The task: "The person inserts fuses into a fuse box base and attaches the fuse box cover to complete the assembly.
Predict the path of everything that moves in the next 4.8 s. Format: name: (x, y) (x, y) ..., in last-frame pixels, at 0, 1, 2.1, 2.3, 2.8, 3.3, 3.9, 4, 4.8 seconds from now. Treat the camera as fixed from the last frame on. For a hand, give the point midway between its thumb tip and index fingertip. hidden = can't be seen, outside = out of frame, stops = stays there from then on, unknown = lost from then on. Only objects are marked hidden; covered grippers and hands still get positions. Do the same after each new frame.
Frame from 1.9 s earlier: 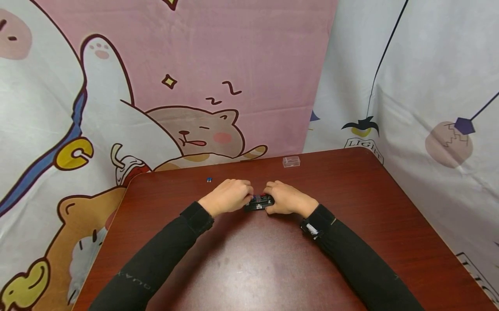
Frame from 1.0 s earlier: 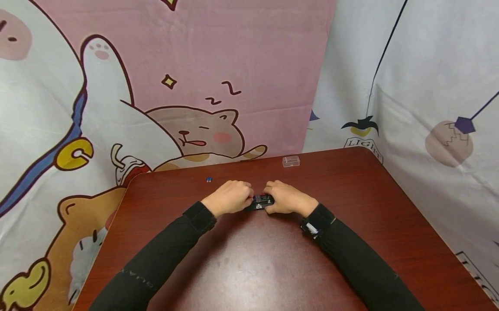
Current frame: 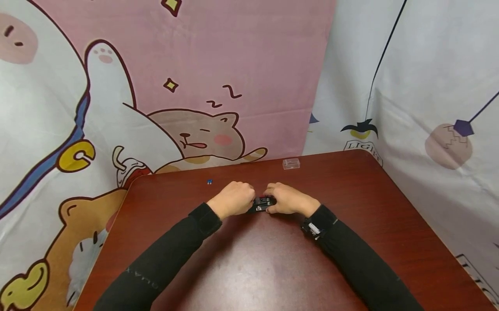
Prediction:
left hand: (251, 203) (237, 188) (206, 178) (207, 178) (207, 180) (206, 180) (210, 178) (212, 178) (245, 183)

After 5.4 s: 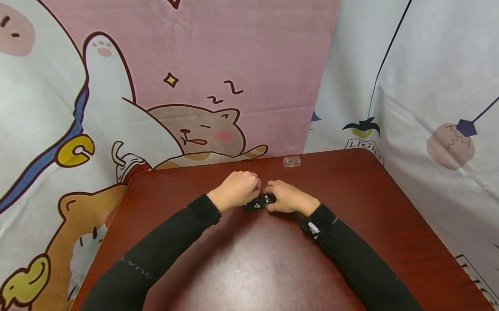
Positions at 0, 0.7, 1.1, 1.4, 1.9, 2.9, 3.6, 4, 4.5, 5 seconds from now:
left hand: (257, 193) (260, 198) (258, 199) (258, 199) (258, 199) (258, 200) (260, 199) (260, 200) (257, 198) (247, 203)

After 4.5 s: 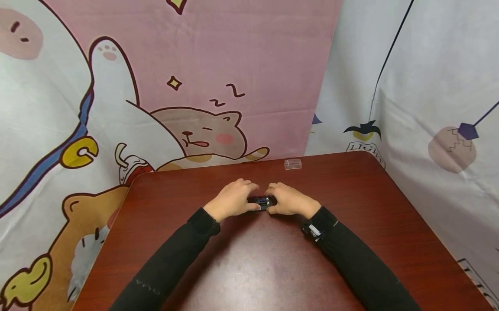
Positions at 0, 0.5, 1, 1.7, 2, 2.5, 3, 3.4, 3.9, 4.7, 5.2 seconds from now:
clear plastic fuse box cover: (293, 164) (293, 164) (293, 164) (293, 164) (293, 164) (293, 164) (292, 163) (292, 164) (285, 170) (262, 190) (256, 192)
left hand: (258, 200) (249, 205) stops
right hand: (265, 206) (265, 205) (265, 205) (265, 205) (270, 197) (291, 167) (295, 161) (295, 164) (289, 172) (266, 192) (260, 195)

